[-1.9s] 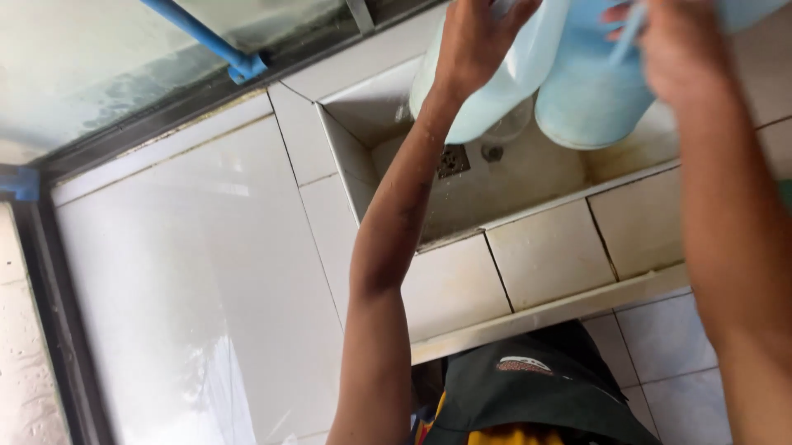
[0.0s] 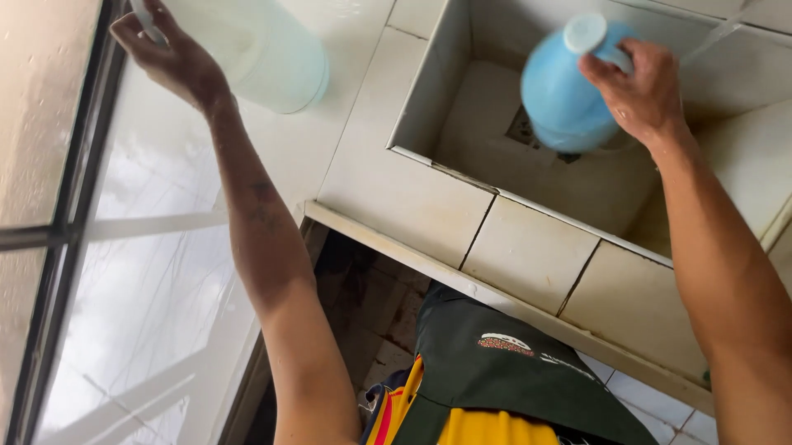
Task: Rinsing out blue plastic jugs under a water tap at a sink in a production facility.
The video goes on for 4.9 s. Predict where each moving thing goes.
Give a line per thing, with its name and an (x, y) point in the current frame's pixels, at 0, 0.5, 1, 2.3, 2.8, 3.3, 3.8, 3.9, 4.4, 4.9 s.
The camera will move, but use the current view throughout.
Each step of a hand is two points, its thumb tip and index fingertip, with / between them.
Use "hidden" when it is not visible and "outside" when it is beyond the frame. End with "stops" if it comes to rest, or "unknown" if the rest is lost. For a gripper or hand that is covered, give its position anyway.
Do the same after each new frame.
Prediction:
translucent white plastic jug: (247, 47) (252, 19) stops
blue plastic jug: (572, 89) (464, 30) outside stops
left hand: outside/(149, 17) outside (316, 84)/(301, 73) (549, 174)/(548, 165) (549, 187)/(549, 175) (554, 184)/(556, 172) (558, 185)/(561, 173) (558, 186)/(561, 175) stops

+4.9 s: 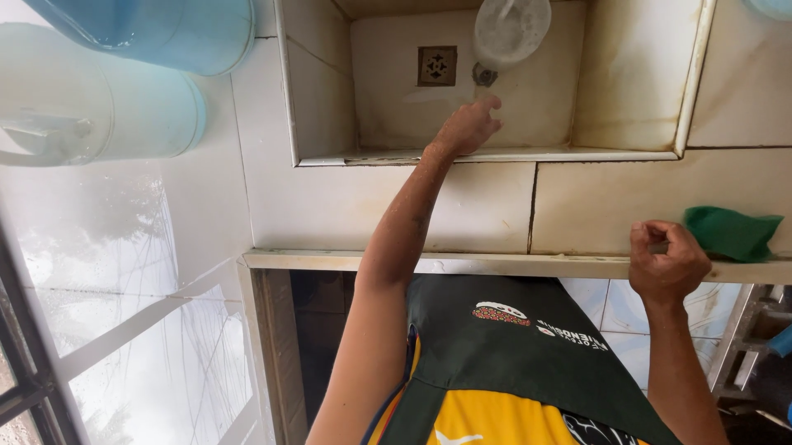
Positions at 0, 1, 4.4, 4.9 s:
clear round plastic container: (511, 30) (524, 16) outside outside
left hand: (497, 122)/(497, 109) (507, 1)/outside outside outside
right hand: (642, 223)/(647, 227) (624, 230)/(640, 234) unknown

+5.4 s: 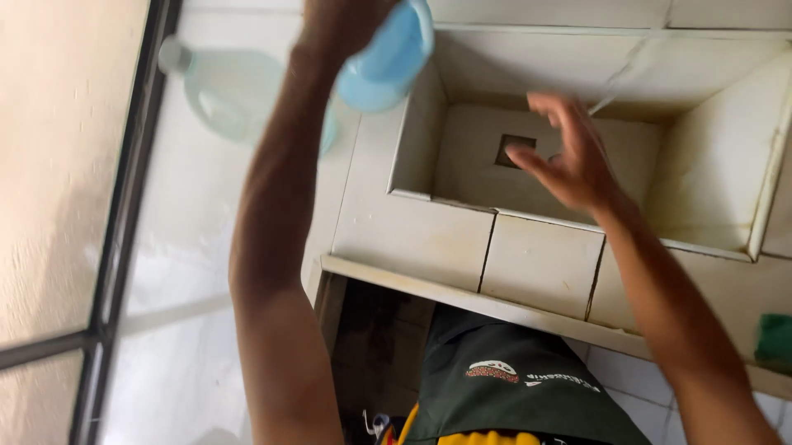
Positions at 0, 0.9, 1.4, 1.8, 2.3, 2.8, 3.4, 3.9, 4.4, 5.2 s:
blue plastic jug: (389, 59) (611, 104) (630, 116) (638, 148) (633, 107) (621, 88) (662, 63) (644, 92) (636, 85) (623, 90)
small blue jug cap: hidden hidden hidden hidden (442, 129) (403, 257) hidden hidden hidden hidden
left hand: (433, 22)/outside (657, 17)/(619, 19) unknown
right hand: (515, 153)/(530, 105) (617, 55)/(656, 88) (625, 115)/(660, 148) (641, 174)/(687, 203) (645, 126)/(690, 145) (650, 35)/(654, 25) (656, 28)/(633, 69) (679, 44)/(652, 75) (657, 181)/(655, 168) (614, 208)/(619, 192)

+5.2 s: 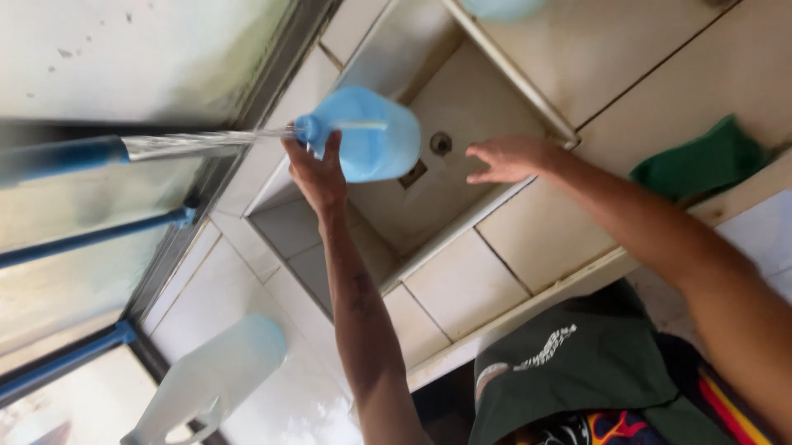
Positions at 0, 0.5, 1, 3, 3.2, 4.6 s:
blue plastic jug: (365, 136) (365, 143) (359, 165) hidden (401, 152) (363, 177)
left hand: (337, 132)/(299, 123) (341, 139)/(303, 138) (347, 141)/(315, 140) (413, 235)/(414, 234) (414, 230)/(411, 226) (322, 162)/(336, 192)
right hand: (470, 177)/(467, 153) (436, 151)/(435, 137) (332, 131)/(361, 145) unknown

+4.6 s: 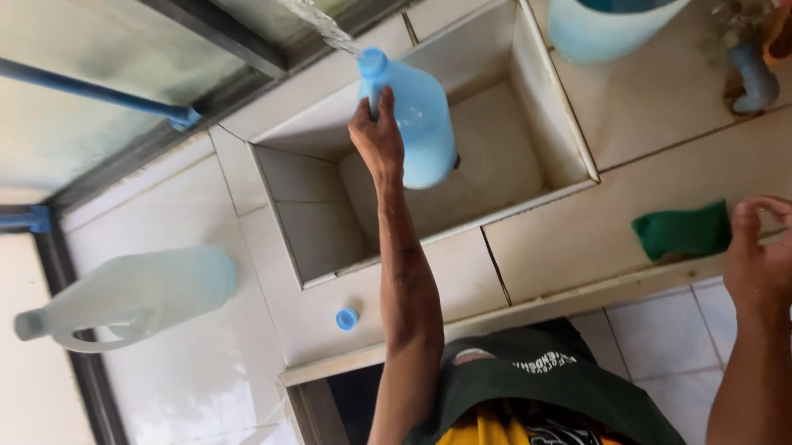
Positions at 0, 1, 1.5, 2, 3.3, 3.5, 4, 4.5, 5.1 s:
blue plastic jug: (412, 121) (416, 109) (441, 110) stops
left hand: (382, 90)/(381, 125) (416, 97)/(412, 115) (432, 112)/(433, 116) (430, 126)/(432, 130) (432, 127)/(433, 130) (430, 127)/(431, 126) (430, 135)/(431, 137) (427, 132)/(428, 135) (440, 125)/(438, 120)

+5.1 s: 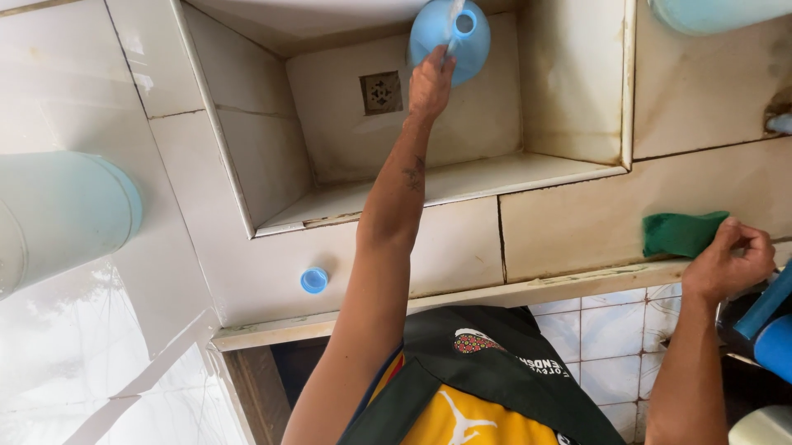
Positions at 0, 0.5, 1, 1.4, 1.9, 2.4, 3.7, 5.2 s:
left hand: (453, 60)/(450, 52) (433, 57)/(433, 55) (436, 58)/(436, 54) (436, 58)/(438, 54) (437, 58)/(436, 52) stops

